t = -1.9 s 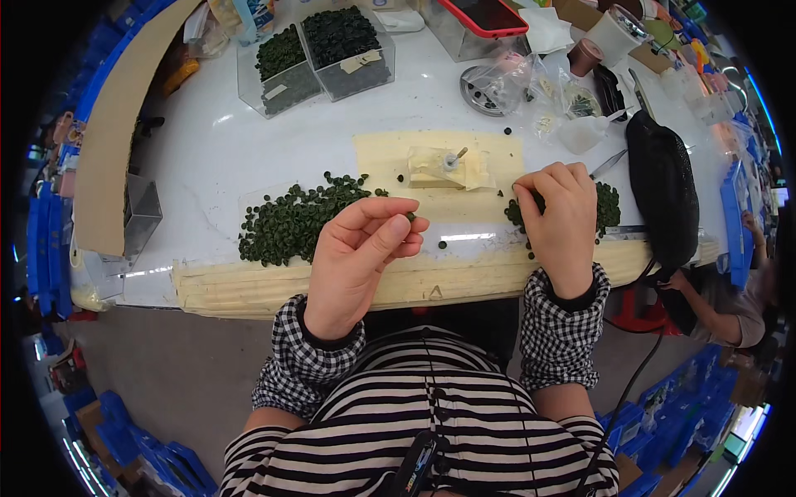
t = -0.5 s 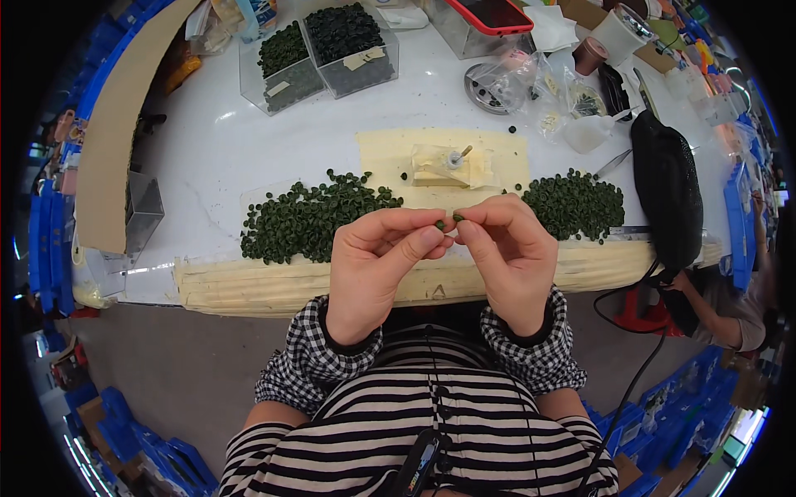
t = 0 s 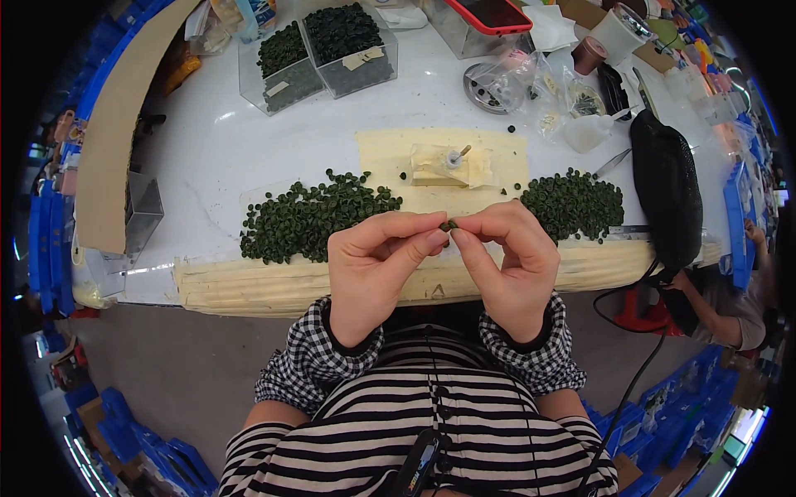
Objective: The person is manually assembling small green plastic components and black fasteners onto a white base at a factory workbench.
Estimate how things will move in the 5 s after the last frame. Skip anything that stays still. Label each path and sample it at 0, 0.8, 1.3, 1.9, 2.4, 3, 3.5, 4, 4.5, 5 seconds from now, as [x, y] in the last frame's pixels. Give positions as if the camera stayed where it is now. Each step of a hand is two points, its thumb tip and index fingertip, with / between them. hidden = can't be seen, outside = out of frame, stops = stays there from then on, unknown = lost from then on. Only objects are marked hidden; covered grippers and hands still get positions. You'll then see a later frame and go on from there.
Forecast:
right hand: [458, 235]/[460, 220] [458, 249]/[449, 225] [460, 251]/[451, 220] [456, 256]/[448, 227] stops

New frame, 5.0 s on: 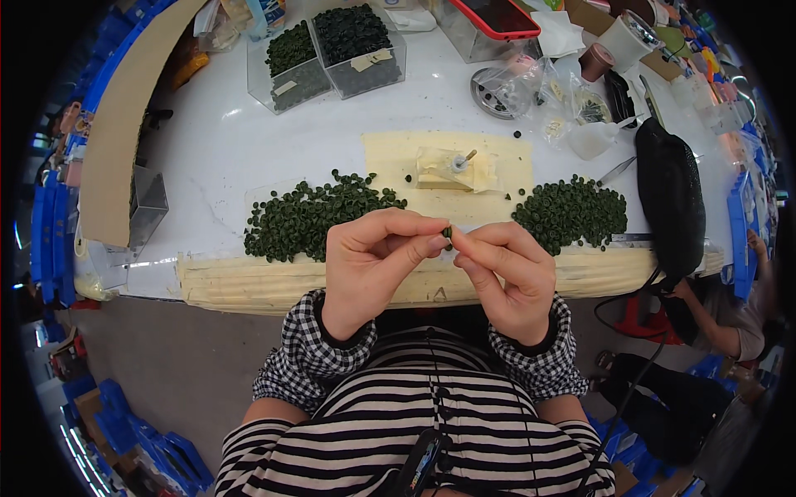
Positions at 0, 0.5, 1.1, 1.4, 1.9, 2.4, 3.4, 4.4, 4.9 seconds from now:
thin needle applicator with tan handle: [469, 157] [469, 157] [469, 157] [469, 157] [469, 157] [469, 157] [469, 157] [463, 205] [463, 204]
left hand: [434, 244]/[441, 224] [434, 242]/[440, 220] [436, 244]/[442, 223] [436, 244]/[443, 225] [438, 246]/[443, 230] [409, 232]/[416, 219] [404, 231]/[403, 220] [419, 229]/[429, 201] [421, 228]/[430, 203]

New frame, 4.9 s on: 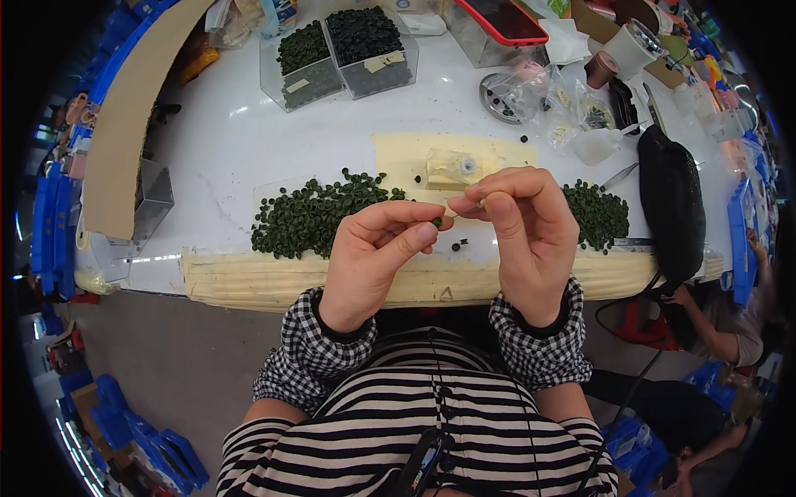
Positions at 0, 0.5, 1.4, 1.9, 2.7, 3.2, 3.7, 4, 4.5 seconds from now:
small green plastic cap: [437, 221] [429, 216] [431, 215] [452, 225] stops
thin needle applicator with tan handle: [468, 210] [480, 154] stops
left hand: [425, 233]/[434, 208] [418, 225]/[428, 203] [424, 227]/[428, 205] [443, 238]/[446, 214] [443, 236]/[449, 217] [446, 238]/[450, 215] stops
right hand: [487, 195]/[485, 191] [499, 159]/[504, 149] [538, 190]/[542, 188] [468, 225]/[475, 223] [466, 222]/[474, 222] [470, 223]/[473, 219] [459, 249]/[454, 217] stops

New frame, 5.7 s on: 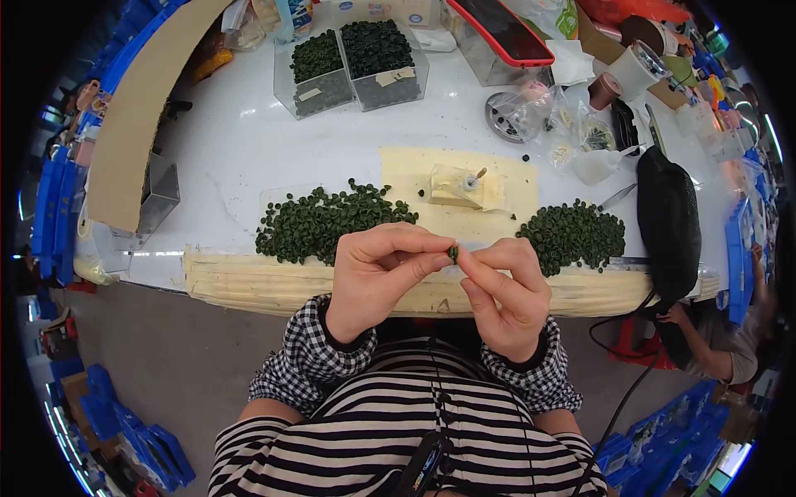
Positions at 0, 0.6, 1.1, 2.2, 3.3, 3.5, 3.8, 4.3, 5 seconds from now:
small green plastic cap: hidden hidden hidden hidden hidden hidden [416, 219] [435, 227] [441, 238]
thin needle applicator with tan handle: [479, 175] [479, 175] [479, 175] [479, 175] [479, 175] [479, 175] [478, 191] [475, 219] [467, 226]
left hand: [440, 264]/[447, 244] [439, 267]/[449, 248] [439, 269]/[450, 250] [436, 259]/[445, 243] [417, 198]/[414, 193] [412, 196]/[405, 196] [398, 207]/[420, 205] [416, 222]/[445, 208] [423, 226]/[445, 230]
right hand: [458, 279]/[458, 252] [455, 284]/[455, 256] [456, 285]/[454, 258] [482, 268]/[489, 236] [512, 228]/[514, 204] [515, 193]/[517, 176] [491, 176]/[494, 160] [497, 209]/[506, 200] [478, 213]/[477, 211]

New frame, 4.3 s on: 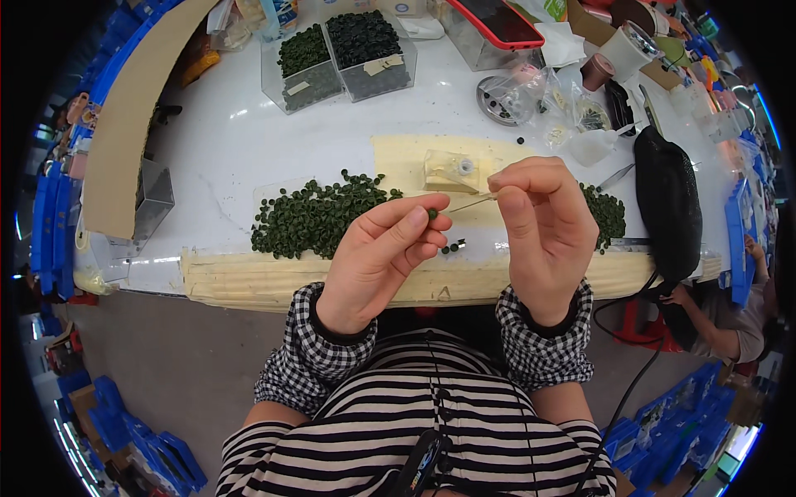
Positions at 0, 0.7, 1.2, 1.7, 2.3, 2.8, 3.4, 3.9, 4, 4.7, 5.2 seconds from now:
small green plastic cap: [432, 214] [438, 226] [436, 224] [427, 216] [425, 218] [427, 220] [430, 222] [433, 226] [434, 227] [446, 234] [449, 231]
thin needle applicator with tan handle: [471, 204] [463, 211] [482, 158] [475, 158] stops
left hand: [412, 210]/[440, 195] [419, 213]/[442, 217] [420, 213]/[439, 213] [409, 220]/[428, 205] [407, 220]/[420, 203] [409, 221]/[423, 207] [413, 225]/[427, 211] [416, 229]/[432, 214] [418, 232]/[431, 215] [433, 241]/[440, 225] [436, 241]/[442, 223]
right hand: [494, 192]/[502, 182] [475, 197]/[473, 196] [494, 149]/[502, 149] [552, 182]/[558, 180] [539, 197]/[545, 194] [543, 194]/[548, 190] [529, 209]/[533, 204] [529, 201]/[532, 198] [528, 202]/[532, 198] [459, 237]/[466, 232] [459, 238]/[467, 230]

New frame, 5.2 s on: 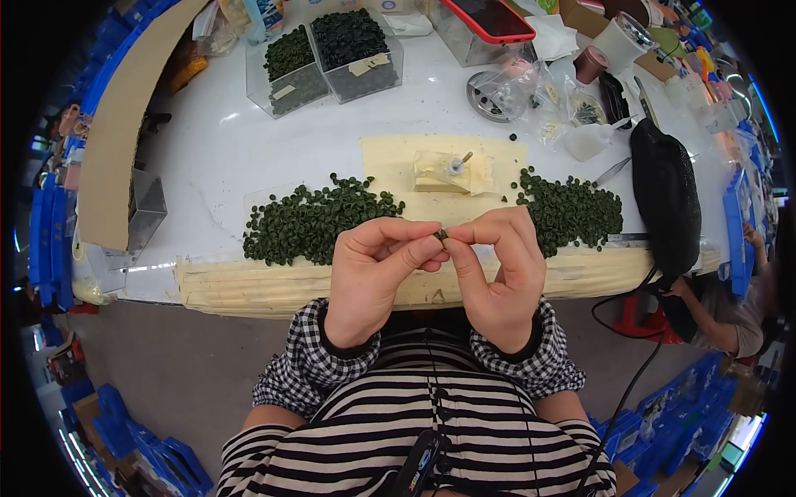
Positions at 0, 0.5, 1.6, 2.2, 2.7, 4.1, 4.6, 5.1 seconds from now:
right hand: [450, 242]/[458, 233] [452, 252]/[446, 223] [453, 263]/[448, 230] [448, 269]/[444, 239] [450, 269]/[445, 238] [449, 270]/[444, 241] [449, 271]/[444, 242] [497, 235]/[496, 207]

